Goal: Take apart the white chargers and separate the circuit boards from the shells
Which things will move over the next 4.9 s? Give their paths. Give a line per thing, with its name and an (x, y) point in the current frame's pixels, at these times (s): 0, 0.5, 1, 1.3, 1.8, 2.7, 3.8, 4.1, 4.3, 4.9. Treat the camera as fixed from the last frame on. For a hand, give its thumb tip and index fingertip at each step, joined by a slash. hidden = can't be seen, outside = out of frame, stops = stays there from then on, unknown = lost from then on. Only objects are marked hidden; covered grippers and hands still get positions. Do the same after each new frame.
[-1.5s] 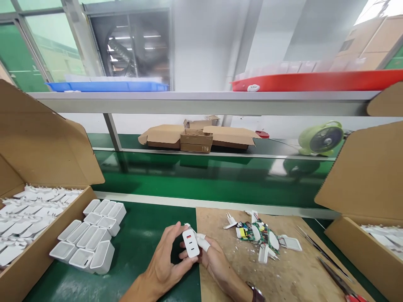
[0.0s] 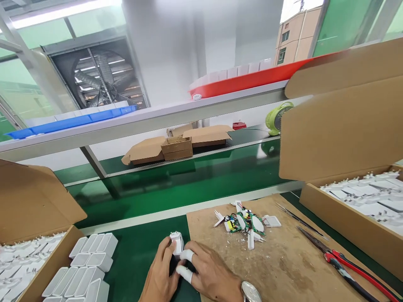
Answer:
white charger: (177, 245) (177, 244) (183, 220) stops
white charger shell: (97, 292) (97, 292) (97, 292) (97, 292) (97, 292) (165, 247) (170, 239) (169, 247) (170, 250) (171, 247)
circuit board with white plug cap: (231, 224) (231, 224) (231, 224) (231, 224) (231, 224) (231, 224) hidden hidden (207, 243) (184, 232)
left hand: (173, 261)/(177, 245) (176, 255)/(179, 244) (184, 225)/(183, 218) (170, 239)/(167, 219) outside/(67, 279) (166, 253)/(167, 254) (183, 262)/(169, 217) (179, 263)/(169, 224) (177, 263)/(169, 226) (181, 266)/(167, 221)
right hand: (182, 266)/(182, 263) (183, 267)/(183, 260) (186, 273)/(187, 268) (192, 266)/(187, 266) (194, 258)/(184, 260) (190, 268)/(187, 268) unknown

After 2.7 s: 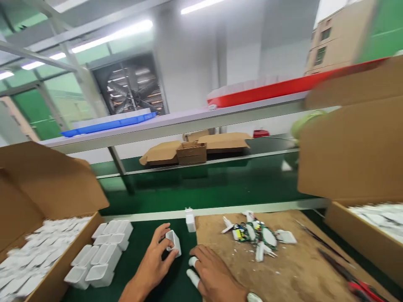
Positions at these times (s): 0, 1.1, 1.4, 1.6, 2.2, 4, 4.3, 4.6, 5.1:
white charger shell: (173, 243) (176, 237) (175, 245) (176, 247) (177, 244) (190, 257) (187, 254) (184, 252) (180, 248)
circuit board with white plug cap: (240, 233) hidden hidden (214, 248) (192, 233) (196, 261) (192, 256) (188, 252) (181, 246)
left hand: (173, 250)/(174, 251) (188, 262)/(179, 218) (185, 263)/(178, 224) (183, 262)/(178, 227) (186, 266)/(177, 221) unknown

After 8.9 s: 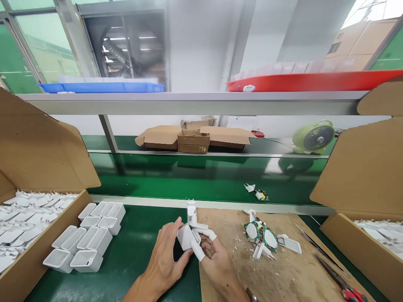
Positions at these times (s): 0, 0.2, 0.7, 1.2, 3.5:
white charger shell: (186, 238) (192, 242) (192, 246) (185, 215) (186, 214)
circuit board with white plug cap: (261, 195) (261, 195) (261, 195) (261, 195) (231, 240)
left hand: (185, 246)/(181, 220) (182, 247)/(193, 230) (187, 252)/(194, 237) (180, 220)/(176, 205) (173, 219)/(172, 206)
right hand: (192, 241)/(191, 230) (192, 245)/(194, 232) (191, 256)/(191, 230) (207, 245)/(200, 241) (228, 242)/(221, 225)

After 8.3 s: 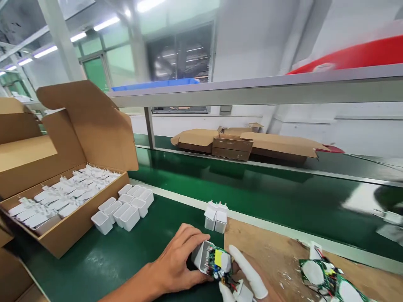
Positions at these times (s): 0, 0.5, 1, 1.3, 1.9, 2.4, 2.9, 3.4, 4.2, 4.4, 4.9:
white charger shell: (201, 257) (202, 261) (203, 261) (203, 262) (203, 262) (208, 273) (195, 263) (203, 265) (208, 272) (211, 272) (213, 267)
circuit board with white plug cap: hidden hidden (217, 266) (217, 266) (216, 267) (216, 273) (197, 258) (203, 258) (210, 266) (213, 266) (213, 261)
left hand: (212, 277)/(211, 237) (207, 268)/(215, 244) (204, 266)/(215, 243) (205, 267)/(215, 244) (205, 267)/(214, 242) (210, 289)/(222, 254) (206, 274)/(211, 243) (208, 258)/(195, 252) (195, 240)/(199, 242) (200, 260)/(208, 246) (204, 270)/(212, 243)

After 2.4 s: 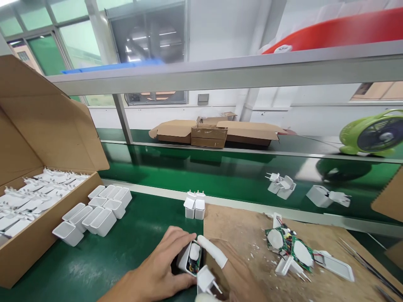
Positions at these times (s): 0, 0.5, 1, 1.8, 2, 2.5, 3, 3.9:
white charger shell: (188, 258) (176, 251) (184, 252) (189, 257) (192, 256) (194, 250) (195, 255) (190, 250)
circuit board with white plug cap: (195, 258) (177, 246) (183, 245) (190, 251) (193, 250) (194, 245) (196, 249) (189, 243)
left hand: (191, 272)/(200, 238) (186, 259)/(191, 229) (187, 245)/(175, 241) (175, 230)/(180, 230) (180, 248)/(188, 232) (182, 258)/(190, 229) (185, 260)/(194, 236) (177, 241)/(184, 232)
right hand: (198, 282)/(198, 238) (205, 265)/(187, 250) (206, 270)/(188, 250) (196, 272)/(187, 260) (201, 270)/(192, 261) (209, 273)/(194, 264) (206, 270)/(193, 262) (219, 239)/(214, 222)

